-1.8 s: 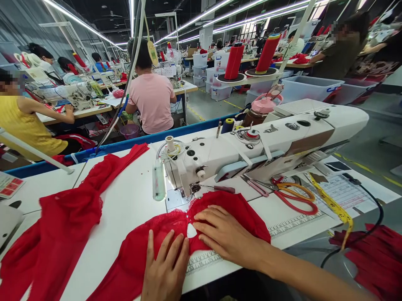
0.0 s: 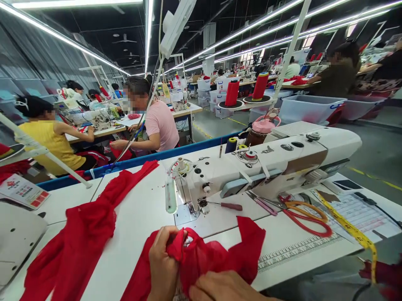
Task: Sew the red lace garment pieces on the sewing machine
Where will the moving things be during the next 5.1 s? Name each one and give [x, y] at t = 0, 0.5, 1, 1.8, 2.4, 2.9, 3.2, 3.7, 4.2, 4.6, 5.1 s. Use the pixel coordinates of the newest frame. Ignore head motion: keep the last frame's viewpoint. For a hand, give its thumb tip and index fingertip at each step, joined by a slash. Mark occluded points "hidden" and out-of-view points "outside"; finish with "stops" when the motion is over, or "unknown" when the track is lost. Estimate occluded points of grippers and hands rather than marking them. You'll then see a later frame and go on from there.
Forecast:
red lace garment: [198, 259] [191, 273] [196, 270] [196, 270] [199, 272] [147, 244] [149, 238] [147, 243] [147, 245] [148, 247] [152, 247]
left hand: [181, 233]/[180, 238] [183, 249]/[179, 258] [177, 253]/[176, 241] [183, 244]/[188, 253] [191, 248]/[189, 251] [121, 219]/[117, 218] [168, 239]/[169, 240] [159, 247]/[164, 244] [163, 248]/[165, 245] [167, 247]/[169, 247] unknown
right hand: [195, 299]/[195, 296] [189, 238]/[177, 241] [192, 241]/[191, 244] [193, 248]/[194, 250] [201, 253]/[189, 246] [233, 207]/[226, 206] [240, 205]/[234, 202] unknown

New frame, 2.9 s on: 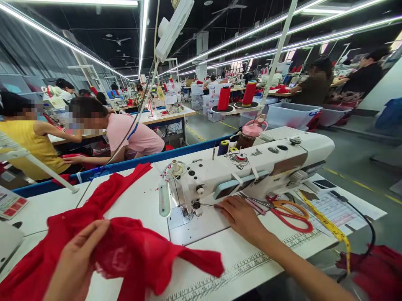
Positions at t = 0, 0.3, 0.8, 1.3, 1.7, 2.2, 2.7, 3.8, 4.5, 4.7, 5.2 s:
red lace garment: [138, 251] [141, 245] [138, 250] [138, 252] [140, 254] [144, 254] [148, 254] [146, 252] stops
pink thread snips: [254, 205] [254, 205] [254, 205] [254, 205] [252, 203] [248, 199] [248, 212] [181, 259] [180, 258] [181, 255] [187, 259]
left hand: [110, 226]/[106, 225] [161, 244]/[161, 245] [151, 254]/[156, 250] [155, 254]/[158, 251] [160, 252]/[162, 252] unknown
right hand: [225, 208]/[218, 208] [231, 206]/[225, 203] unknown

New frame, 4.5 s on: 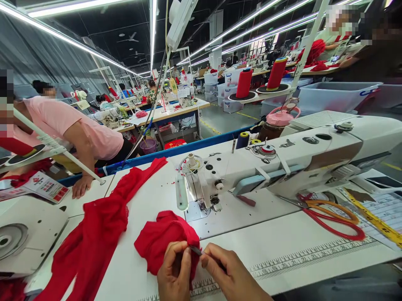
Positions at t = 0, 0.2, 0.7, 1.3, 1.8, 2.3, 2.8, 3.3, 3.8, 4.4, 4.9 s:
pink thread snips: [200, 253] [201, 250] [207, 254] [214, 248] [206, 242] [209, 261] [213, 260] [208, 256] [216, 250] [213, 239] [239, 220]
left hand: [192, 246]/[188, 246] [193, 247]/[191, 247] [189, 245]/[188, 243] [193, 245]/[192, 244] [196, 250]/[196, 255] [192, 247]/[191, 246] [194, 248]/[192, 247] [195, 250]/[194, 250] [197, 251]/[196, 250] [197, 249]/[197, 259] [194, 249]/[193, 257]
right hand: [200, 254]/[210, 271] [202, 252]/[212, 270] [202, 255]/[214, 270] [201, 254]/[206, 255] [199, 247]/[206, 254] [204, 265]/[220, 279] [204, 259]/[220, 274] [202, 258]/[217, 275] [204, 255]/[209, 257] [206, 242]/[214, 251] [243, 221]/[244, 217]

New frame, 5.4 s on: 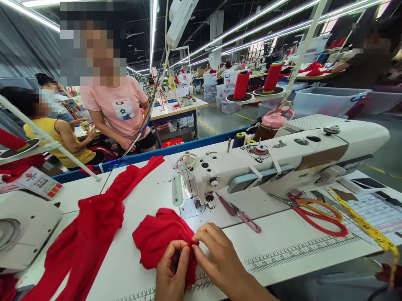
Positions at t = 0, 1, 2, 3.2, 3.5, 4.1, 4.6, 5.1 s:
red lace garment: [164, 240] [169, 248] [164, 245] [168, 245] stops
left hand: [191, 247]/[190, 249] [190, 231]/[191, 237] [187, 230]/[191, 234] [186, 226]/[191, 226] [186, 226]/[195, 231] [184, 228]/[194, 228] [180, 220]/[181, 230] [193, 231]/[192, 234]
right hand: [199, 245]/[196, 248] [201, 233]/[201, 240] [198, 233]/[197, 240] [196, 228]/[199, 236] stops

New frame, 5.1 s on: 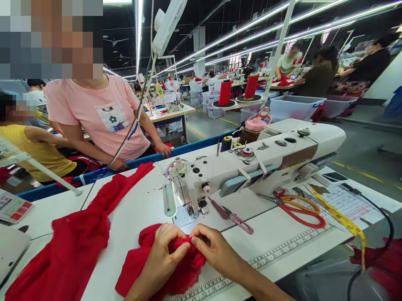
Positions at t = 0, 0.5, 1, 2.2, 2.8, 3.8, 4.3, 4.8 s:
pink thread snips: [239, 221] [239, 221] [239, 221] [239, 221] [239, 221] [214, 232] [196, 248] [196, 248]
left hand: [187, 241]/[186, 245] [188, 240]/[188, 246] [189, 244]/[189, 250] [188, 253]/[183, 245] [181, 251]/[181, 263] [183, 246]/[182, 252] stops
right hand: [192, 237]/[194, 244] [198, 240]/[193, 247] [198, 240]/[201, 247] [191, 254]/[186, 256] [191, 241]/[190, 249] [224, 235]/[220, 232] [200, 250]/[201, 248] [201, 250]/[203, 249]

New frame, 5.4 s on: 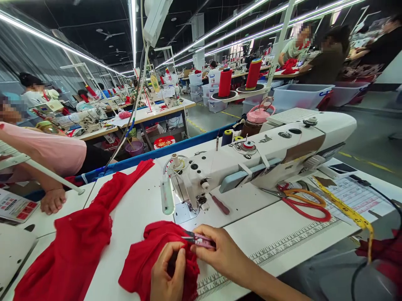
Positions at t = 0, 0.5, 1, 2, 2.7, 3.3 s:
red lace garment: [160, 257] [163, 257] [171, 261] [164, 265] [168, 264] [167, 261]
pink thread snips: [201, 241] [207, 234] [244, 201] stops
left hand: [185, 247]/[185, 249] [180, 251]/[183, 252] [178, 233]/[186, 230] [185, 243]/[183, 253] [188, 250]/[189, 252] [192, 244]/[198, 241]
right hand: [194, 246]/[198, 247] [201, 236]/[207, 243] [247, 201]/[247, 198] [196, 248]/[191, 254] [199, 245]/[200, 252] [201, 237]/[202, 244]

